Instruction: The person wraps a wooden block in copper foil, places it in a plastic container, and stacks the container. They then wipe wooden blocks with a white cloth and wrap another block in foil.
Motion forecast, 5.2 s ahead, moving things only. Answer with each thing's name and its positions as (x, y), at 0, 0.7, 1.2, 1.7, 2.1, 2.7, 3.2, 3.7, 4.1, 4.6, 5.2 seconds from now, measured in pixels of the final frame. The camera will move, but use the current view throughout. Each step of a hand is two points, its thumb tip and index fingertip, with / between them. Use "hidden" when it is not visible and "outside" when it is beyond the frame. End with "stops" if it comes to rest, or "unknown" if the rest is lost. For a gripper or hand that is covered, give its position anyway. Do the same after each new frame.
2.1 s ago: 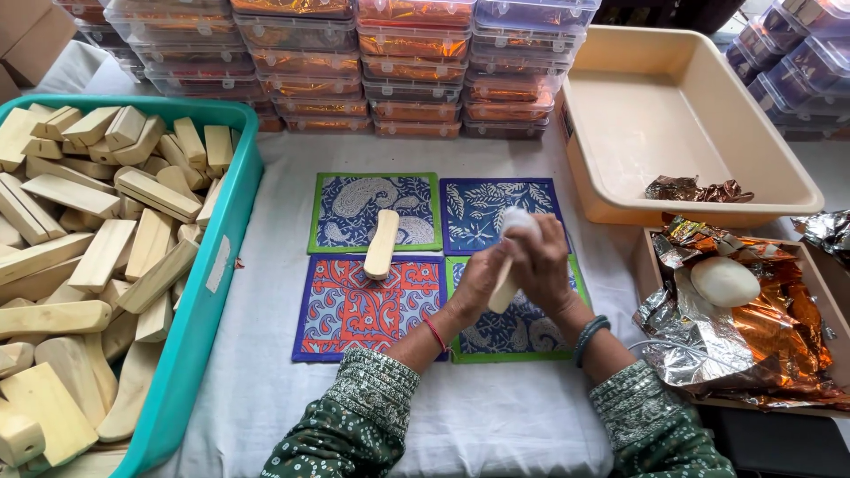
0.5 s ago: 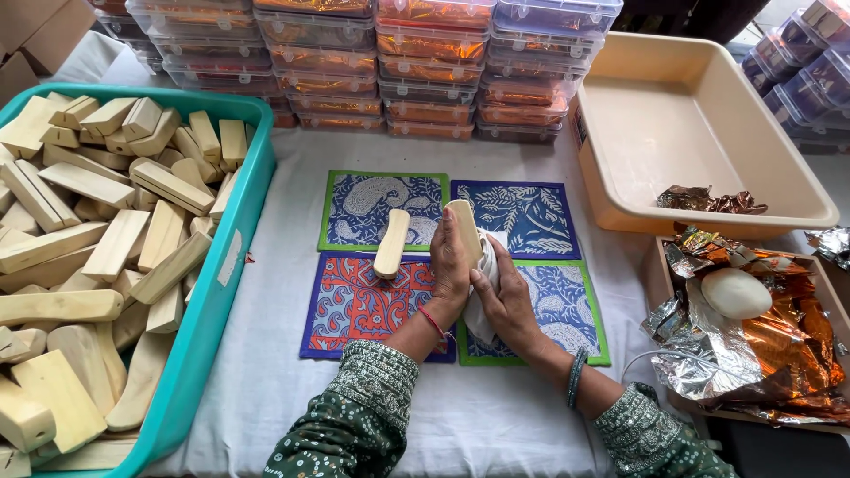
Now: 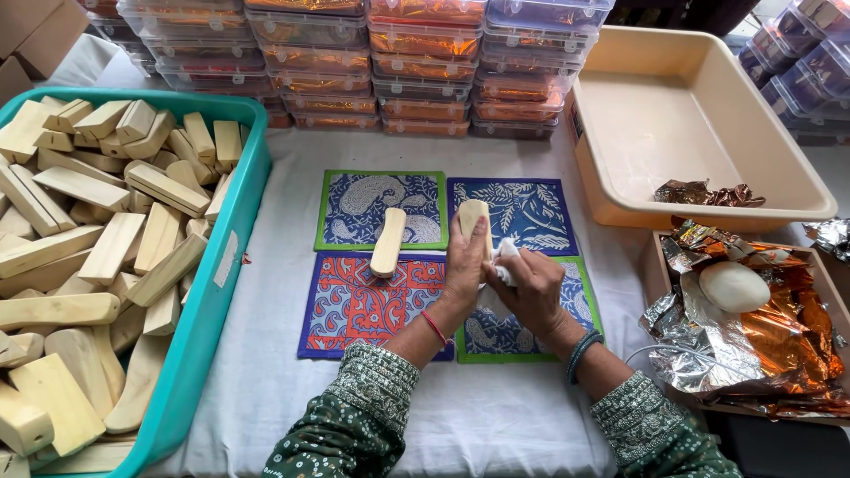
pale wooden block: (475, 231) (487, 233) (515, 277) (502, 253) (470, 226) (478, 245) (491, 253) (496, 259) (506, 265) (493, 238) (496, 229)
white cloth: (503, 263) (480, 260) (538, 244) (523, 226) (471, 257) (494, 239) (517, 227) (526, 229) (533, 244) (498, 282) (511, 270)
left hand: (479, 218)/(469, 204) (457, 220)/(501, 232) (530, 261)/(536, 264) (503, 233)/(520, 239) (431, 206)/(472, 199) (463, 214)/(483, 214) (481, 220)/(497, 225) (498, 224)/(503, 232) (509, 234)/(514, 237) (484, 218)/(486, 211) (488, 219)/(485, 192)
right hand: (480, 269)/(499, 261) (472, 283)/(472, 258) (524, 232)/(527, 228) (517, 238)/(522, 212) (469, 286)/(458, 258) (493, 259)/(488, 228) (518, 249)/(507, 230) (530, 247)/(517, 224) (542, 231)/(522, 211) (502, 259)/(499, 238) (496, 255)/(511, 246)

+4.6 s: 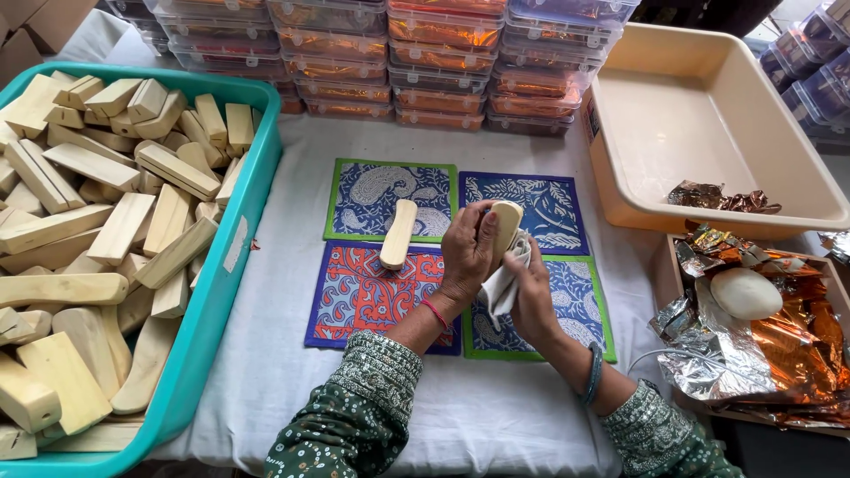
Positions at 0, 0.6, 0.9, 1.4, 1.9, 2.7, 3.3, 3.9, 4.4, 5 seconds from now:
pale wooden block: (502, 234) (505, 225) (495, 240) (502, 263) (500, 263) (476, 225) (534, 221) (515, 229) (519, 234) (494, 229)
white cloth: (505, 279) (517, 268) (520, 242) (525, 217) (515, 224) (509, 269) (562, 238) (546, 224) (544, 238) (500, 252)
left hand: (495, 213)/(496, 206) (498, 215)/(495, 187) (477, 207)/(502, 209) (498, 219)/(521, 233) (489, 215)/(513, 229) (462, 200)/(458, 184) (509, 231)/(519, 218) (514, 241)/(508, 220) (516, 247)/(515, 225) (476, 207)/(499, 213)
right hand: (509, 255)/(507, 234) (505, 251)/(520, 243) (511, 253)/(520, 236) (520, 237)/(517, 215) (517, 244)/(513, 220) (492, 261)/(499, 232) (550, 233)/(572, 206) (538, 233)/(538, 208) (551, 232)/(540, 215) (489, 274)/(485, 245)

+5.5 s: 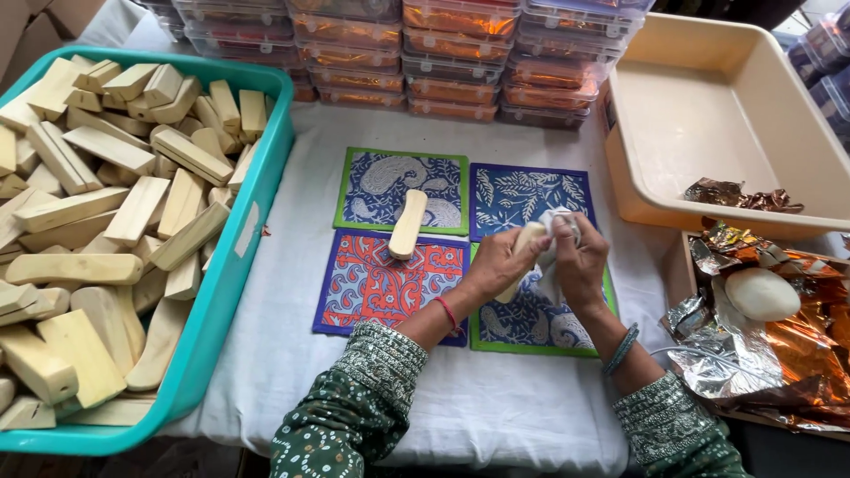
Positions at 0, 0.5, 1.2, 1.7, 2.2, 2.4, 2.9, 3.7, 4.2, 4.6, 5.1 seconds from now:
pale wooden block: (522, 258) (495, 227) (472, 231) (458, 235) stops
white cloth: (555, 246) (520, 280) (533, 267) (588, 237) (638, 250) (639, 273) stops
copper and silver foil sheet: (724, 351) (724, 351) (724, 351) (724, 351) (724, 351) (724, 351) (724, 351) (807, 355) (762, 348) (747, 361) (740, 327)
left hand: (552, 243)/(544, 250) (492, 194)/(499, 184) (465, 195)/(473, 181) (413, 140)/(426, 132) (440, 161)/(450, 160) (445, 166)/(455, 165) (465, 178)/(473, 178) (671, 302)/(666, 297) (788, 277)/(714, 291) (732, 290)/(716, 293) (770, 278)/(754, 278)
right hand: (559, 219)/(550, 227) (502, 255)/(499, 259) (521, 244)/(517, 238) (575, 224)/(580, 219) (603, 263)/(633, 240) (606, 286)/(636, 246) (771, 324)/(780, 319) (843, 312)/outside (790, 302)/(797, 294) (769, 315)/(769, 271) (777, 307)/(777, 267)

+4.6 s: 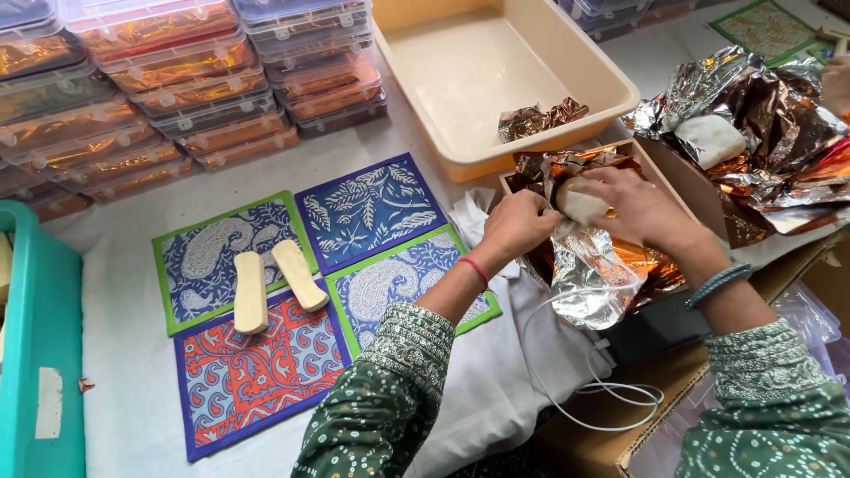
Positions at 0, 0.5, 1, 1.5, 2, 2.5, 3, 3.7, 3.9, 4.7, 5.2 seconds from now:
pale wooden block: (300, 275) (300, 275) (300, 275) (300, 275) (294, 282) hidden hidden (207, 387) stops
copper and silver foil sheet: (588, 272) (559, 258) (314, 271) (126, 359) (131, 383) (84, 416) (199, 380) (301, 313) (324, 318) (333, 316) (329, 326)
left hand: (553, 217)/(546, 223) (560, 207)/(554, 208) (269, 266)/(275, 253) (79, 353)/(88, 325) (51, 395)/(50, 385) outside (139, 355)/(153, 332) (252, 301)/(234, 289) (277, 314)/(257, 282) (340, 325)/(320, 309) (353, 324)/(326, 282)
right hand: (589, 225)/(574, 186) (593, 213)/(580, 178) (554, 230)/(543, 184) (296, 281)/(296, 252) (245, 287)/(255, 246) (216, 325)/(218, 275) (223, 289)/(208, 306) (345, 275)/(345, 229) (351, 275)/(350, 230) (360, 273)/(348, 242) (356, 277)/(352, 258)

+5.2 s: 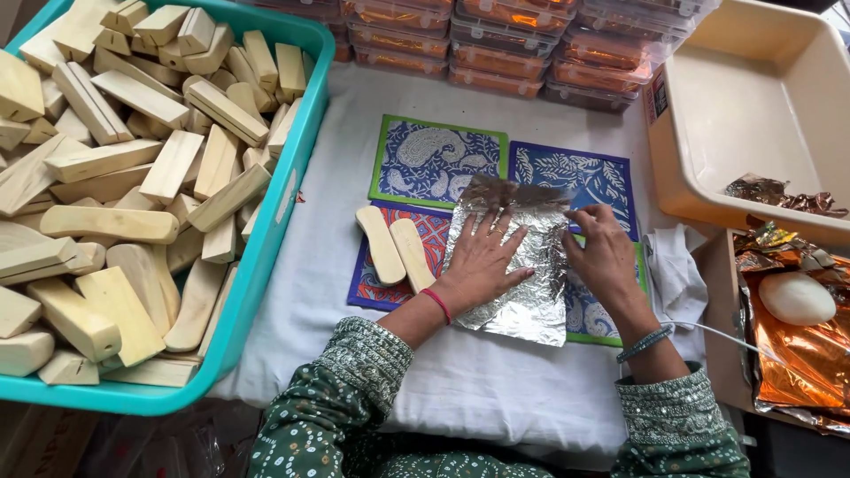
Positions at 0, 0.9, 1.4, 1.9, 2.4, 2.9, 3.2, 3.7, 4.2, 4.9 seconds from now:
pale wooden block: (413, 255) (413, 255) (428, 252) (467, 187) (502, 177) (520, 198) (517, 199) (534, 201) stops
left hand: (532, 272)/(524, 225) (529, 270)/(527, 224) (535, 270)/(531, 230) (531, 273)/(516, 229) (534, 271)/(524, 223) (536, 270)/(525, 225) (537, 272)/(525, 222) (519, 209)/(512, 154) (519, 213)/(525, 178) (506, 197)/(518, 181)
right hand: (562, 235)/(565, 217) (430, 254)/(394, 219) (454, 247)/(424, 216) (475, 221)/(474, 192) (510, 203)/(518, 184) (528, 215)/(526, 183) (524, 216)/(524, 185) (553, 185)/(552, 165) (547, 183)/(549, 179) (556, 206)/(554, 196)

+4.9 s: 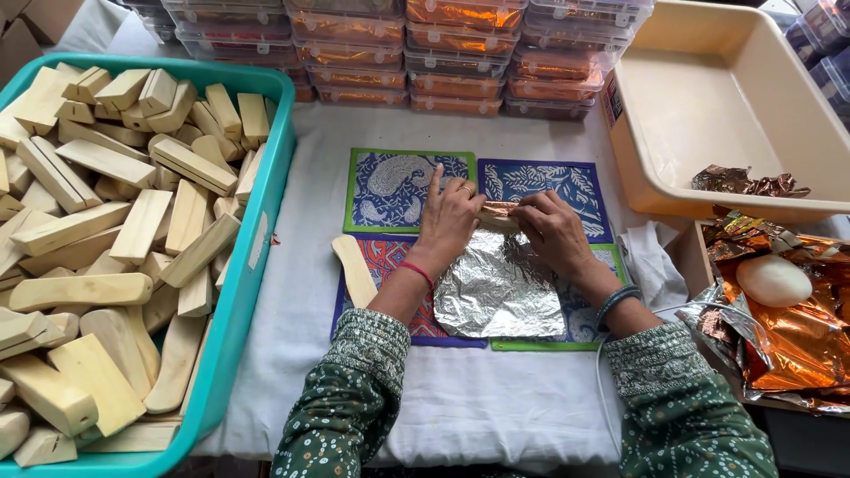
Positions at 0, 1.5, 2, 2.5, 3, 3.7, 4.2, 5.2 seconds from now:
copper and silver foil sheet: (498, 272) (488, 262) (481, 261) (477, 256) (488, 252) (491, 252) (491, 244) (496, 251)
left hand: (472, 218)/(481, 201) (471, 217)/(483, 189) (458, 199)/(463, 200) (441, 202)/(454, 185) (467, 222)/(471, 198) (464, 241)/(462, 224) (464, 231)/(461, 215) (470, 258)/(468, 232)
right hand: (518, 221)/(516, 212) (514, 228)/(524, 208) (515, 234)/(517, 213) (512, 237)/(518, 227) (512, 234)/(517, 206) (520, 249)/(521, 228) (515, 248)/(513, 213) (511, 267)/(520, 244)

